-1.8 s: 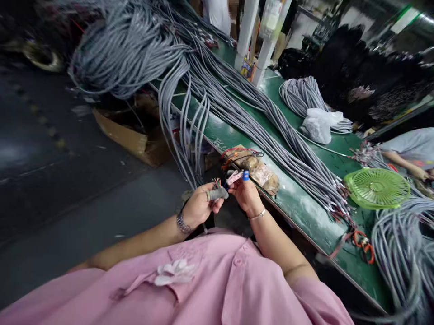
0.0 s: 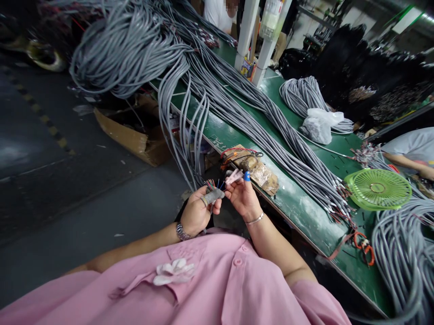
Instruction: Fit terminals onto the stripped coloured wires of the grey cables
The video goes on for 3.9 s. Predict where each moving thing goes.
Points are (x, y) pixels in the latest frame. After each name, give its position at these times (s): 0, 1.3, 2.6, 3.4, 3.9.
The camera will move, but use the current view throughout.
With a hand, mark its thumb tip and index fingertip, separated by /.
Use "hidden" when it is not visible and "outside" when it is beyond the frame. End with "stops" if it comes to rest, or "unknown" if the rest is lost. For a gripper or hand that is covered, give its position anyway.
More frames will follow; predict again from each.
single grey cable with coloured wire ends: (210, 191) (215, 192) (201, 204) (207, 201) (203, 197)
left hand: (218, 192)/(218, 193) (223, 194)/(221, 191) (202, 189)/(199, 187) (219, 197)/(221, 198) (213, 189)/(211, 191)
right hand: (245, 172)/(232, 178) (242, 169)/(232, 172) (240, 205)/(234, 202) (206, 217)/(204, 221) (241, 171)/(229, 178)

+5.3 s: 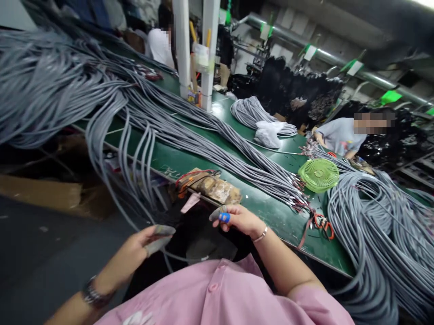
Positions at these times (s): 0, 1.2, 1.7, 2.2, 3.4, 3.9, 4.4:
bunch of grey cables with white sleeves: hidden hidden hidden (243, 174) hidden (138, 237) (135, 240)
left hand: (171, 239)/(174, 231) (244, 180)/(249, 171) unknown
right hand: (220, 218)/(212, 218) (261, 198)/(254, 201) (260, 200)/(252, 201) (261, 202)/(252, 201) (264, 187)/(258, 184) (253, 191)/(252, 187) (149, 237)/(154, 229)

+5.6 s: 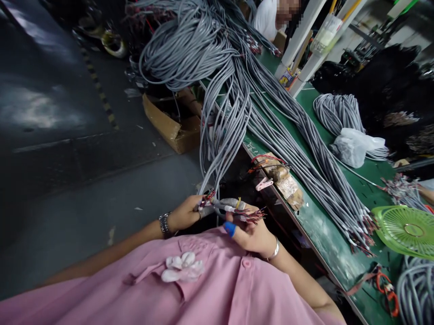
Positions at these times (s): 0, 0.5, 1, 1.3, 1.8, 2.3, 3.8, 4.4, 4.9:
bunch of grey cables with white sleeves: (217, 204) (213, 207) (212, 193) (216, 194) (229, 198) (218, 190) (228, 186) (227, 189) (226, 184)
left hand: (214, 211)/(213, 211) (201, 210)/(207, 205) (163, 181)/(170, 179) (224, 202)/(233, 185) (235, 215)/(220, 223) (229, 194)/(229, 204) (242, 195)/(236, 203) (243, 199)/(238, 205) (241, 195)/(236, 202)
right hand: (223, 228)/(221, 218) (258, 209)/(251, 205) (298, 228)/(284, 219) (222, 196)/(223, 205) (237, 203)/(235, 201) (246, 201)/(239, 203) (248, 198)/(247, 197) (245, 195)/(245, 196) (276, 188)/(260, 190)

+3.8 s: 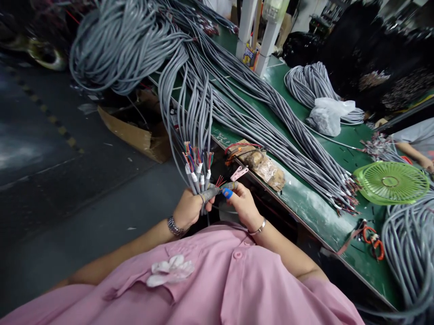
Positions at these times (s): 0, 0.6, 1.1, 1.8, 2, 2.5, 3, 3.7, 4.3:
bunch of grey cables with white sleeves: (200, 183) (200, 187) (197, 181) (211, 180) stops
left hand: (218, 189)/(213, 199) (219, 193)/(216, 200) (216, 189)/(212, 198) (229, 191)/(225, 198) (228, 192)/(224, 200) (226, 191)/(224, 198) (226, 191)/(224, 198) (225, 191)/(222, 199) (226, 190)/(226, 197)
right hand: (224, 190)/(225, 189) (220, 188)/(222, 189) (253, 173)/(239, 179) (248, 165)/(238, 171) (251, 166)/(237, 172) (246, 168)/(235, 173) (247, 168)/(237, 172) (246, 169)/(236, 173) (244, 170)/(238, 174)

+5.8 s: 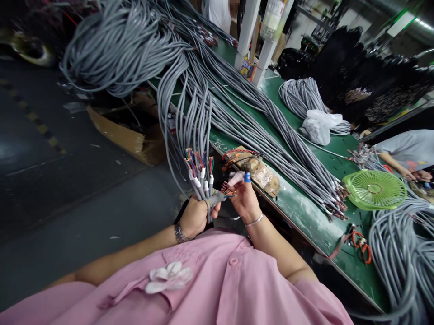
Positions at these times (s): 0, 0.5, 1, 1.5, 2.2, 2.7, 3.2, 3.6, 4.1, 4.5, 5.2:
bunch of grey cables with white sleeves: (202, 186) (202, 185) (205, 185) (197, 191) (206, 192) (200, 186) (209, 182) (210, 183) (204, 185) (207, 182) (205, 192)
right hand: (247, 173)/(236, 177) (245, 175)/(236, 179) (243, 173)/(235, 177) (241, 184)/(228, 187) (224, 195)/(225, 197) (243, 183)/(235, 188) (246, 178)/(235, 185) (244, 174)/(237, 179) (243, 176)/(235, 181) (244, 176)/(234, 177) (227, 197)/(228, 196)

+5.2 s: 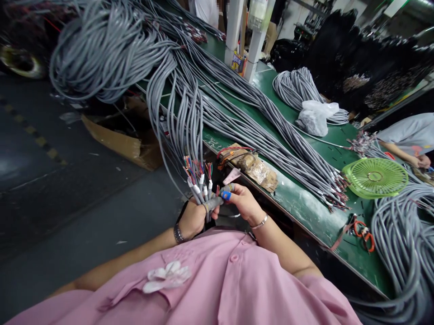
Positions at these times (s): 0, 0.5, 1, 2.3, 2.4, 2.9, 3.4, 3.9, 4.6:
bunch of grey cables with white sleeves: (201, 191) (196, 189) (195, 188) (194, 188) (196, 188) (194, 188) (192, 187) (202, 181) (200, 186)
left hand: (220, 200)/(218, 203) (216, 197)/(215, 202) (215, 196)/(215, 201) (215, 196)/(215, 201) (216, 198)/(216, 202) (214, 198)/(214, 202) (214, 197)/(213, 201) (223, 193)/(224, 196) (222, 196)/(220, 199)
right hand: (223, 195)/(225, 195) (221, 197)/(223, 194) (219, 193)/(222, 194) (219, 187)/(221, 193) (219, 189)/(221, 196) (221, 187)/(223, 191) (242, 175)/(231, 183) (242, 170)/(229, 177) (240, 173)/(230, 178)

